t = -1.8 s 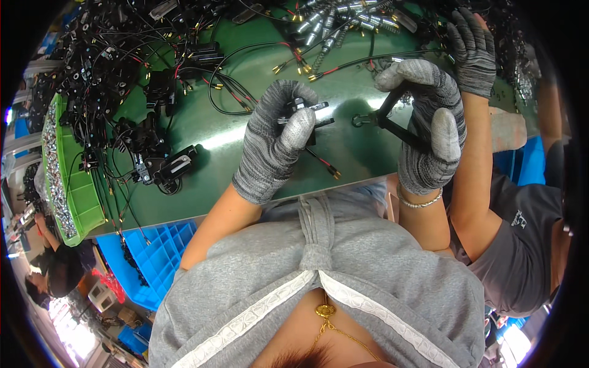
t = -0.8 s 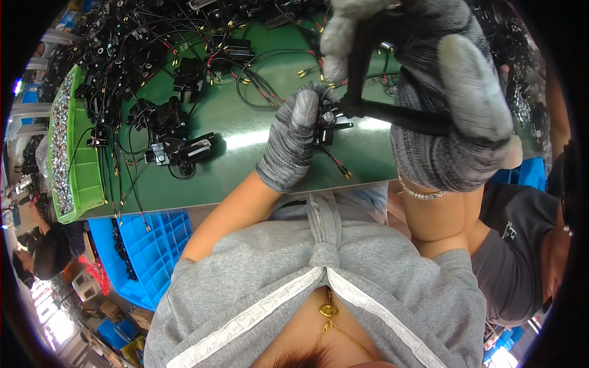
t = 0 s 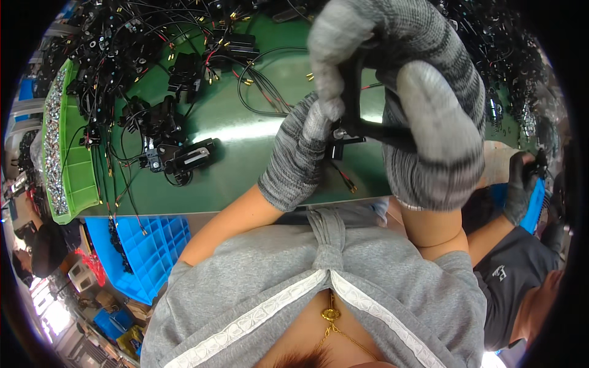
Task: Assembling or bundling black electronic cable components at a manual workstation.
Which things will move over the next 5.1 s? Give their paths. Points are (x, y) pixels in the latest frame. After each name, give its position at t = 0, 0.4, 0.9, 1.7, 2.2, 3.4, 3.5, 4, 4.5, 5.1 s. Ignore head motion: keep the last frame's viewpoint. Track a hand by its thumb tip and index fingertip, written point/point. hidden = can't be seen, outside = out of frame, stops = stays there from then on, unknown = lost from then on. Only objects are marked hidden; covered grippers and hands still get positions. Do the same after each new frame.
black-handled snap ring pliers: (359, 120) (368, 108) hidden hidden (403, 156) (397, 160) (401, 164) (473, 164) (436, 153) (433, 157)
black brake lever housing with cable: (337, 136) (334, 149) (339, 135) (340, 140) (344, 152) (351, 154) (352, 153) (359, 155) (356, 165) (348, 164)
left hand: (330, 108)/(339, 102) (316, 120)/(334, 114) (346, 136)/(344, 118) (358, 158)/(349, 119) (372, 181)/(360, 122) (379, 177)/(371, 128) (376, 173)/(367, 124) (373, 189)/(365, 130) (378, 189)/(367, 145) (367, 180)/(359, 142)
right hand: (380, 109)/(364, 35) (371, 125)/(350, 35) (511, 76)/(511, 48) (454, 68)/(464, 58) (373, 156)/(373, 128) (367, 161)/(374, 132) (369, 161)/(377, 135) unknown

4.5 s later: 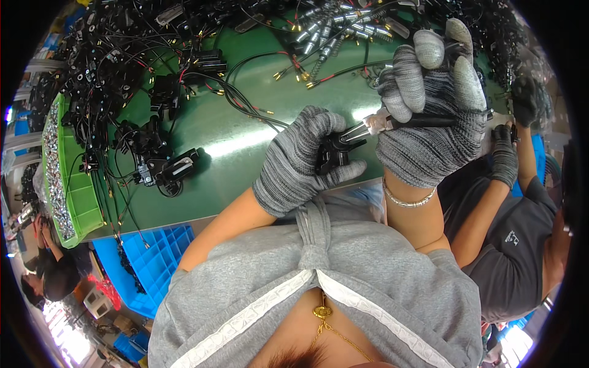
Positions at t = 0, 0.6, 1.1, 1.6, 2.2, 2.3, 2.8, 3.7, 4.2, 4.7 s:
black-handled snap ring pliers: (401, 118) (392, 119) (394, 118) (443, 94) (431, 101) (415, 94) (433, 110) (389, 103) (356, 99) (351, 110)
black brake lever housing with cable: (333, 151) (325, 152) (322, 156) (313, 132) hidden hidden hidden hidden hidden hidden
black brake lever housing with cable: (208, 62) (208, 62) (208, 62) (208, 62) (208, 62) (208, 62) (209, 63) (291, 113) (302, 129) (296, 131)
silver metal pin with spring: hidden hidden hidden hidden hidden hidden hidden (377, 43) (305, 90) (304, 95)
left hand: (360, 172)/(341, 130) (347, 164)/(333, 128) (348, 168)/(338, 132) (334, 147)/(322, 105) outside outside (200, 86)/(196, 45) (294, 133)/(291, 83) (326, 149)/(296, 95) (325, 158)/(296, 94)
right hand: (470, 74)/(449, 14) (499, 121)/outside (486, 116)/outside (512, 107)/(493, 49) (470, 78)/(446, 37) (470, 77)/(444, 36) (486, 90)/(457, 38) (377, 43)/(371, 23) (304, 121)/(301, 80) (305, 118)/(309, 85)

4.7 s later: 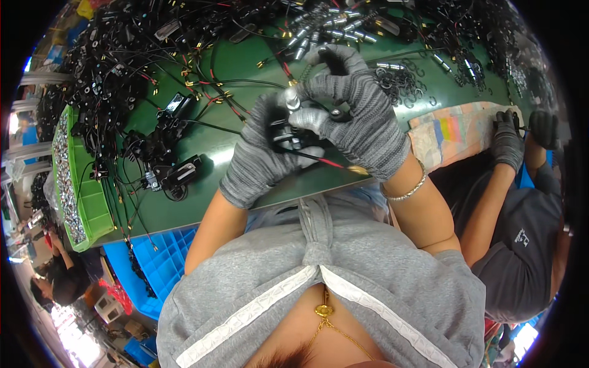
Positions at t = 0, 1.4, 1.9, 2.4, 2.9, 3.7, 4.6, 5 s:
black-handled snap ring pliers: (339, 110) (404, 103) (397, 107) (394, 107) (391, 127) (391, 124) (381, 121) (384, 119)
black brake lever housing with cable: (289, 134) (286, 126) (283, 135) (280, 142) (278, 146) (283, 139) (279, 147) (284, 141)
silver metal pin with spring: (293, 99) (271, 119) (269, 128) (274, 134) hidden hidden hidden hidden
left hand: (319, 159)/(290, 99) (286, 152)/(273, 92) (259, 133)/(272, 118) (262, 130)/(276, 123) (281, 134)/(281, 124) (278, 134)/(278, 121) (284, 137)/(283, 121) (295, 143)/(285, 116)
right hand: (295, 121)/(297, 90) (415, 75)/(432, 33) (397, 75)/(425, 40) (404, 74)/(441, 58) (439, 116)/(423, 61) (448, 128)/(411, 58) (422, 116)/(406, 63) (475, 149)/(410, 66)

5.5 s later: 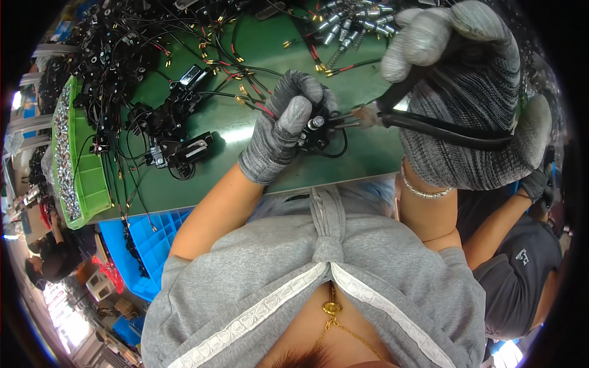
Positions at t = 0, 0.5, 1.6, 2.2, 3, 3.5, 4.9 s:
black-handled snap ring pliers: (398, 112) (337, 116) (326, 116) (317, 120) (394, 90) hidden (349, 104)
black brake lever housing with cable: (317, 131) (306, 136) (304, 137) (302, 140) (307, 136) (307, 129) (305, 135)
silver metal pin with spring: (318, 121) hidden hidden hidden (301, 134) hidden hidden
left hand: (301, 108)/(305, 97) (290, 92)/(304, 97) (286, 95)/(306, 92) (297, 105)/(303, 79) (292, 108)/(304, 104) (308, 126)/(297, 103) (289, 87)/(311, 92)
right hand: (542, 126)/outside (506, 92)/outside (367, 77)/(301, 11) (384, 80)/(317, 18) unknown

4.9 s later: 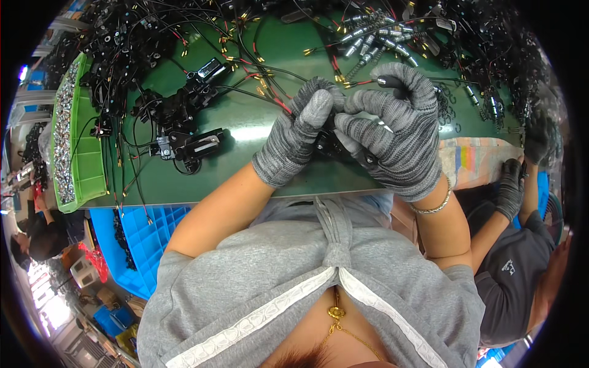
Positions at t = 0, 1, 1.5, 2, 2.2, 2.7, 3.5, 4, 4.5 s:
black-handled snap ring pliers: (379, 120) (397, 118) (387, 125) (389, 132) (462, 120) (374, 100) hidden hidden hidden
black brake lever housing with cable: (328, 142) (338, 143) (336, 145) (337, 146) (334, 135) (268, 89) hidden hidden hidden
black brake lever housing with cable: (208, 75) (208, 75) (208, 75) (208, 75) (208, 75) (208, 75) (208, 75) (193, 51) (271, 96)
left hand: (322, 92)/(339, 101) (332, 107)/(345, 114) (335, 104)/(343, 113) (338, 109)/(347, 118) (322, 98)/(332, 108) (259, 89)/(275, 62) (130, 106)/(97, 76) (203, 81)/(186, 40) (296, 134)/(272, 72)
right hand: (347, 130)/(347, 108) (489, 96)/(481, 18) (470, 136)/(476, 1) (449, 138)/(439, 1) (457, 113)/(472, 30) (352, 124)/(367, 58) outside (430, 73)/(431, 55) (406, 61)/(413, 49)

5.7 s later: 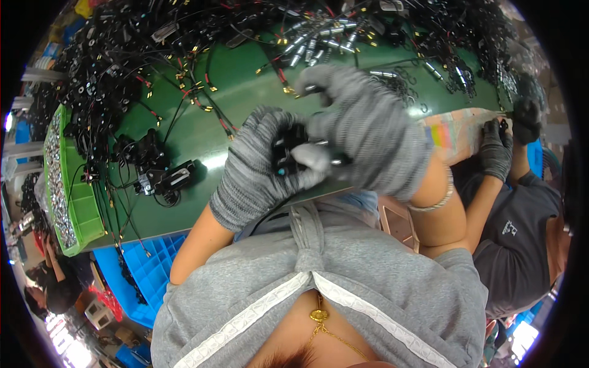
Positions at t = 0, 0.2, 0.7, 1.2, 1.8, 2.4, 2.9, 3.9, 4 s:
black-handled snap ring pliers: (336, 156) (383, 94) (427, 106) (427, 107) (428, 108) (416, 114) (417, 118) (420, 105) (421, 105)
black brake lever housing with cable: (289, 149) (262, 136) (259, 148) (266, 152) stops
silver metal pin with spring: (313, 144) (267, 130) (244, 144) (262, 152) hidden hidden hidden hidden hidden
left hand: (315, 171)/(291, 127) (291, 168)/(269, 108) (219, 134)/(247, 135) (253, 144)/(258, 140) (271, 142)/(263, 118) (259, 145)/(262, 120) (268, 146)/(265, 118) stops
right hand: (302, 149)/(317, 131) (365, 109)/(380, 59) (450, 97)/(468, 63) unknown

